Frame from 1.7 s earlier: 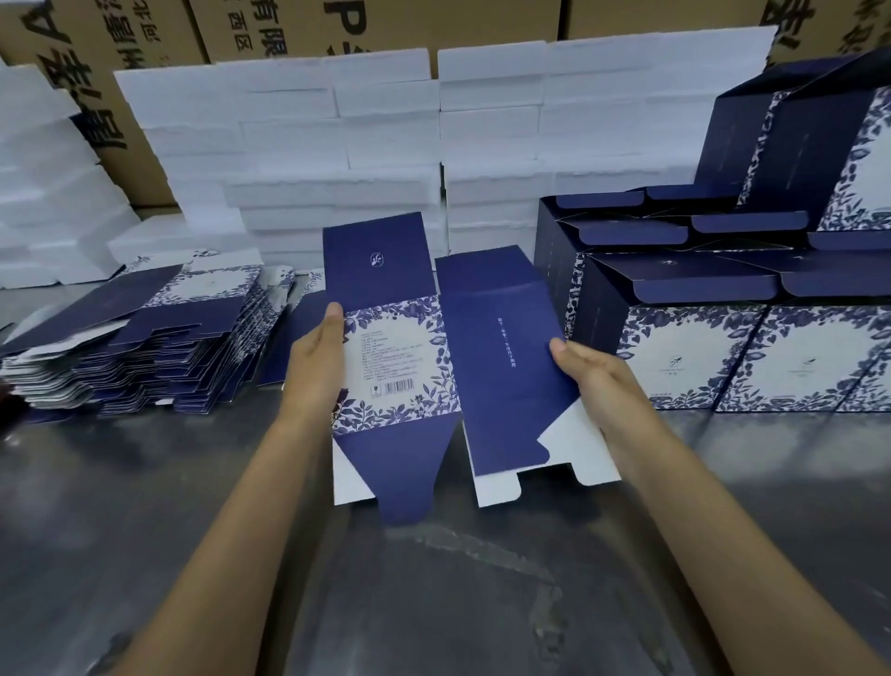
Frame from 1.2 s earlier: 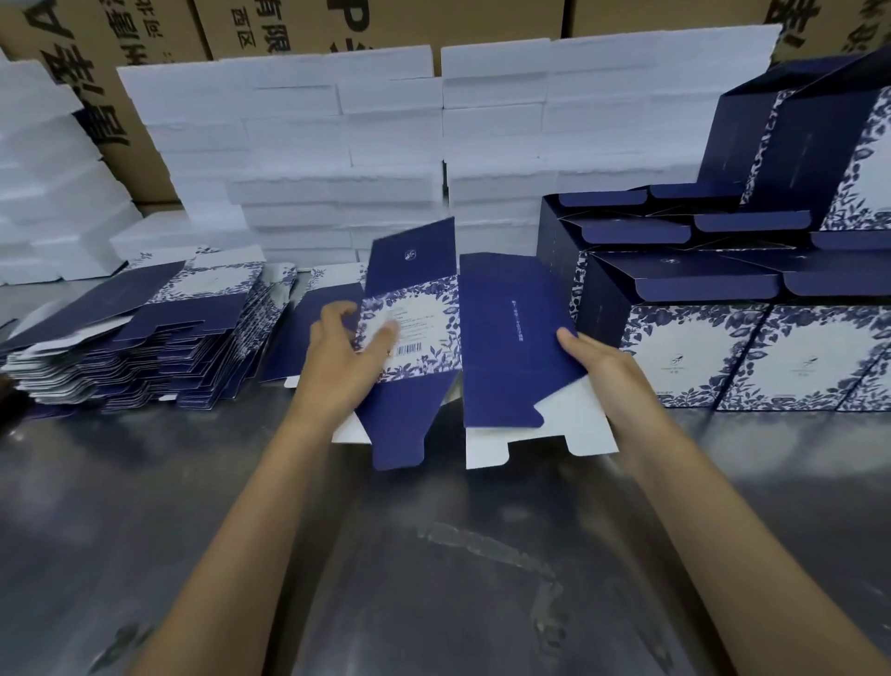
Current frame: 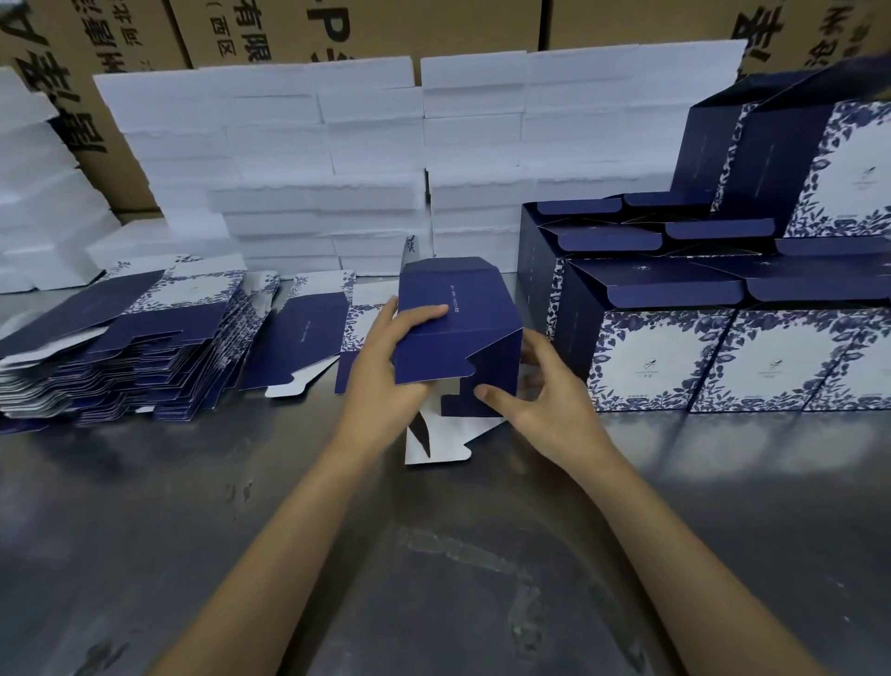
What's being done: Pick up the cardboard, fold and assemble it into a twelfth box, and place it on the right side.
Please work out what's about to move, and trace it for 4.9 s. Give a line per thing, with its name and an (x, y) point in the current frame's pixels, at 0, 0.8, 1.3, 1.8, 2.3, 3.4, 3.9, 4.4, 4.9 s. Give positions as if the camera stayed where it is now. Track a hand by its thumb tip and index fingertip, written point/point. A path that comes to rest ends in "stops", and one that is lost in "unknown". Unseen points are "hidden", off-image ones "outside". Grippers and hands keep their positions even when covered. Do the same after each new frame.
navy floral cardboard box: (457, 348) (456, 349) (452, 351) (456, 358) (460, 352) (481, 362) (483, 359) (481, 361) (445, 336)
left hand: (442, 370)/(447, 312) (441, 366)/(448, 312) (440, 363)/(445, 314) (444, 372)/(449, 320) (452, 369)/(455, 315) (474, 356)/(477, 329) (474, 352)/(476, 330) (460, 356)/(461, 333) (389, 333)/(391, 294)
right hand: (476, 386)/(504, 329) (491, 406)/(533, 426) (490, 383)/(540, 406) (494, 367)/(544, 394) (516, 346)/(547, 376) (484, 356)/(485, 331) (489, 351)/(491, 326) (502, 353)/(498, 331) (540, 312)/(542, 306)

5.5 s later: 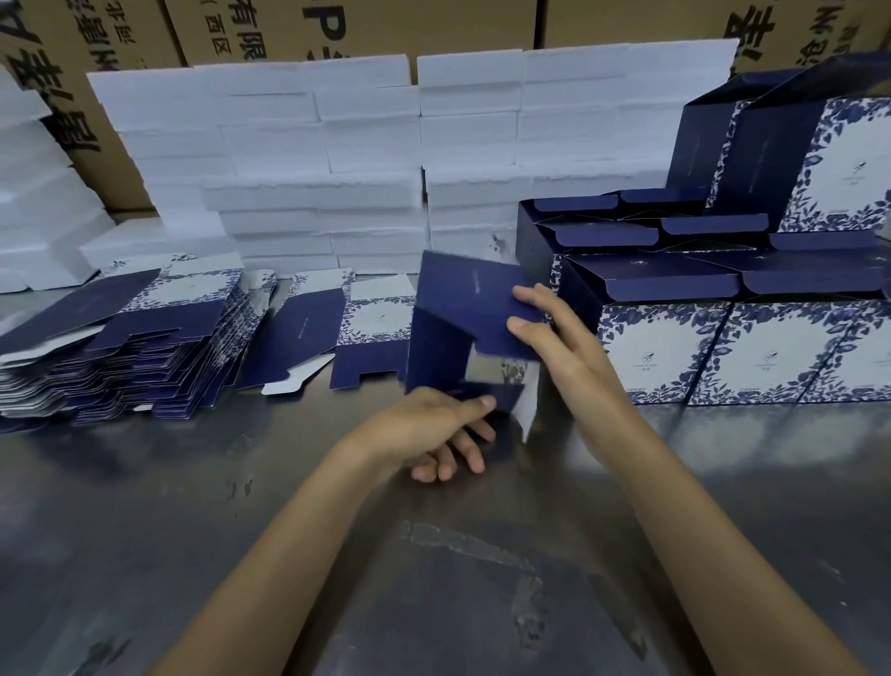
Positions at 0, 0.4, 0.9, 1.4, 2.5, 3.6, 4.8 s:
navy floral cardboard box: (471, 334) (461, 340) (463, 343) (477, 354) (481, 355) (467, 344) (487, 345)
left hand: (491, 399)/(485, 437) (436, 321)/(433, 368) (452, 345)/(446, 306) (465, 352)/(462, 322) (448, 350)/(464, 330) (473, 389)/(465, 361) (459, 396)/(453, 307)
right hand: (504, 325)/(504, 290) (482, 346)/(487, 296) (472, 385)/(489, 298) (474, 362)/(475, 324) (502, 349)/(495, 327) (525, 381)/(507, 298) (491, 365)/(537, 290)

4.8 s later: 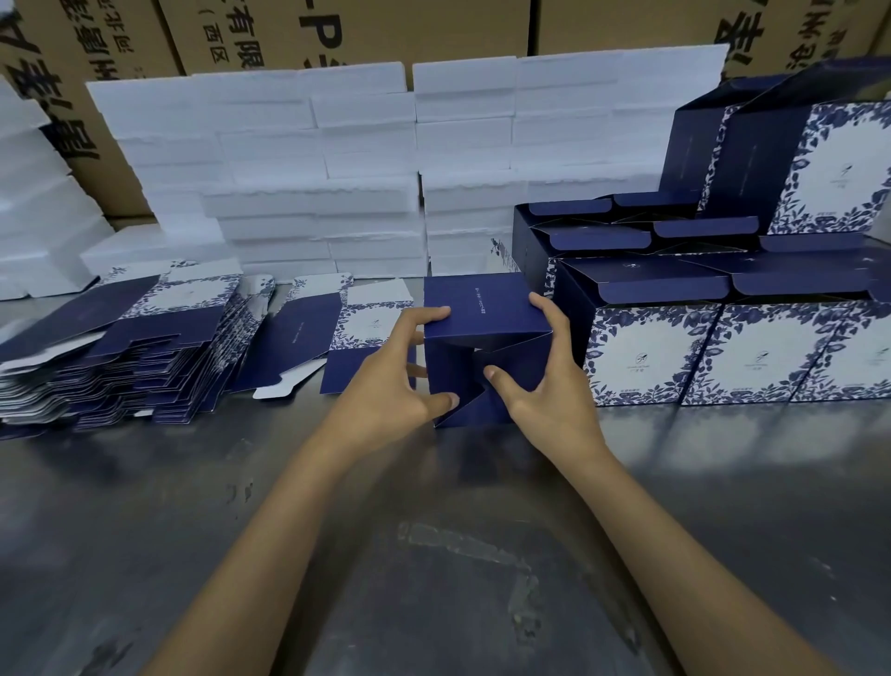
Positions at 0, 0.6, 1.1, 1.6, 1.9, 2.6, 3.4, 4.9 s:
navy floral cardboard box: (484, 348) (486, 348) (480, 348) (463, 296) (454, 358) (476, 371) (481, 370) (465, 382)
left hand: (457, 399)/(450, 311) (463, 400)/(453, 315) (420, 315)/(424, 330) (449, 334)/(366, 262) (405, 303)/(398, 293) (418, 341)/(437, 335) (429, 309)/(438, 310) (411, 312)/(408, 304)
right hand: (488, 368)/(533, 294) (490, 365)/(537, 295) (513, 321)/(525, 291) (537, 352)/(538, 285) (506, 342)/(511, 307) (503, 334)/(518, 290) (514, 357)/(520, 295) (501, 313)/(553, 330)

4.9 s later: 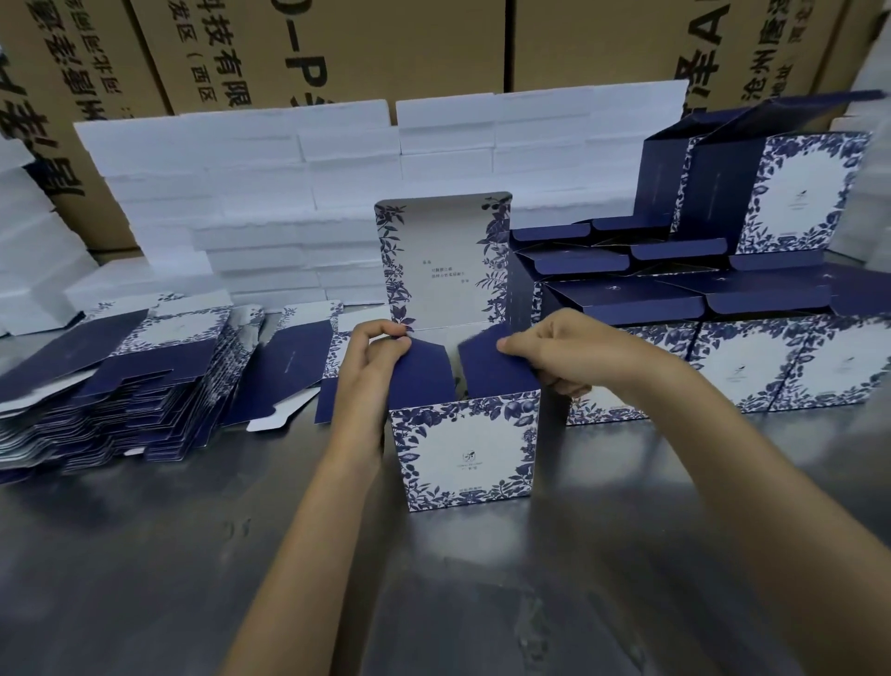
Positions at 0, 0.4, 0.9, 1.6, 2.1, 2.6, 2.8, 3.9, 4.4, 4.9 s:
navy floral cardboard box: (464, 407) (476, 409) (483, 419) (480, 439) (483, 413) (469, 402) (464, 399) (563, 215) (634, 174) (752, 221)
left hand: (408, 339)/(405, 332) (415, 342)/(399, 314) (419, 344)/(426, 338) (433, 348)/(444, 352) (485, 379)/(482, 365) (476, 420)/(473, 399) (463, 421)/(468, 394) (717, 154)/(696, 68) outside outside
right hand: (496, 338)/(547, 354) (499, 317)/(514, 328) (500, 313)/(473, 317) (456, 329)/(478, 353) (475, 314)/(484, 326) (488, 419)/(489, 405) (493, 420)/(490, 393) (772, 196)/(775, 141) outside outside

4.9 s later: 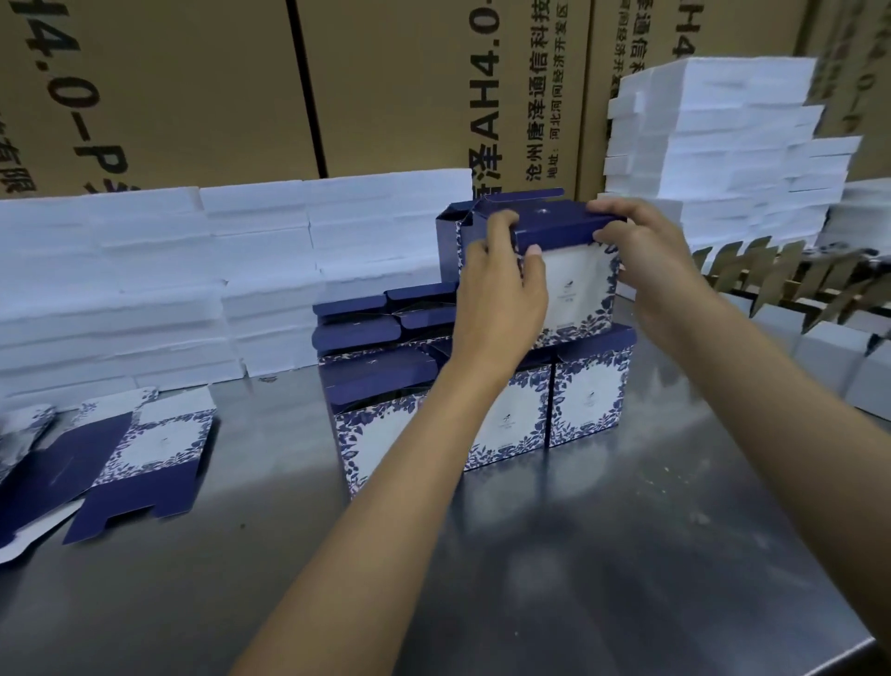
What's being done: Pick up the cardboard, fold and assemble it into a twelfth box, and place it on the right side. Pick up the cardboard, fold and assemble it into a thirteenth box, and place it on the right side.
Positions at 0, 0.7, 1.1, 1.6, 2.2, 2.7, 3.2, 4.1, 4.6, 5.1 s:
navy floral cardboard box: (554, 273) (586, 294) (580, 282) stops
navy floral cardboard box: (104, 460) (104, 460) (104, 460) (104, 460) (118, 462) (137, 438) (149, 417) (224, 438) (214, 434) (200, 465)
left hand: (534, 243)/(521, 218) (561, 264)/(554, 227) (504, 261)/(493, 217) (269, 394)/(259, 360) (154, 495)/(126, 471) (163, 469)/(150, 431) (170, 468)/(176, 405) (122, 482)/(142, 463) (65, 448)/(125, 442) (160, 469)/(87, 446)
right hand: (600, 233)/(587, 202) (609, 249)/(596, 215) (508, 238)/(489, 214) (264, 377)/(250, 351) (199, 485)/(218, 456) (221, 470)/(212, 470) (239, 442)/(254, 441) (279, 455)/(281, 449) (291, 431)/(289, 419) (276, 411)/(234, 434)

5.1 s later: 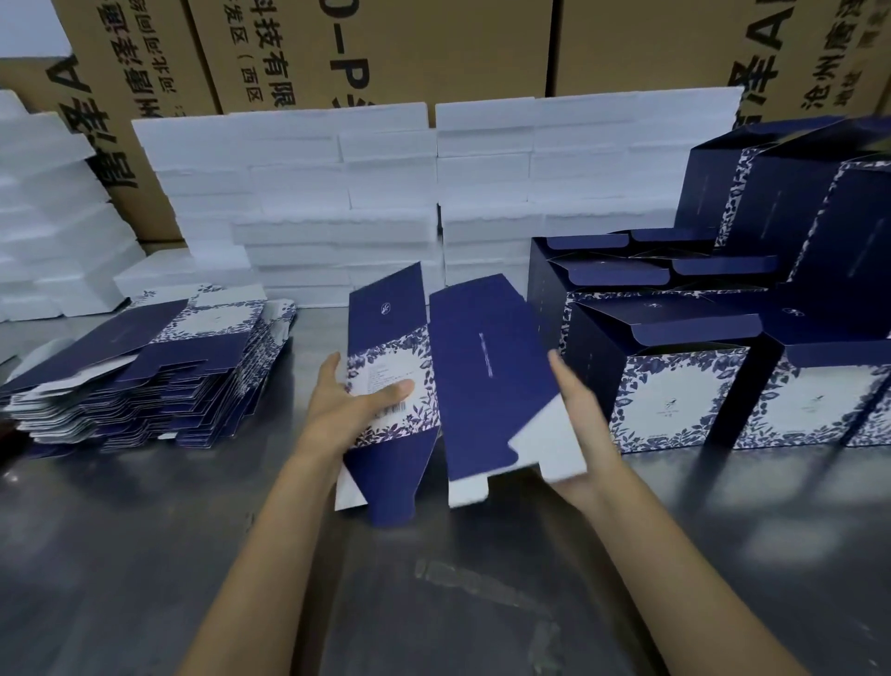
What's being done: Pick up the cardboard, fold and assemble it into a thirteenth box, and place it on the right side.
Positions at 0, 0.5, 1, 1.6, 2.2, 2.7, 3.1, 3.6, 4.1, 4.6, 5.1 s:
navy floral cardboard box: (439, 387) (455, 383) (455, 407) (442, 396) (463, 363) (452, 369) (448, 376) (452, 376) (454, 376) (460, 379) (469, 377)
left hand: (416, 384)/(342, 349) (397, 372)/(393, 362) (375, 356)/(388, 369) (352, 354)/(352, 360) (439, 370)/(438, 322) (444, 387)/(432, 346) (416, 387)/(441, 347) (423, 389)/(448, 350) (426, 390)/(448, 352) (439, 390)/(458, 352) (475, 420)/(473, 347)
right hand: (546, 349)/(521, 365) (523, 387)/(511, 375) (528, 378)/(508, 381) (528, 384)/(507, 385) (519, 380)/(496, 344) (474, 405)/(497, 356) (475, 436)/(517, 451) (481, 425)/(525, 452) (486, 400)/(536, 432) (504, 361)/(519, 350) (484, 379)/(488, 347)

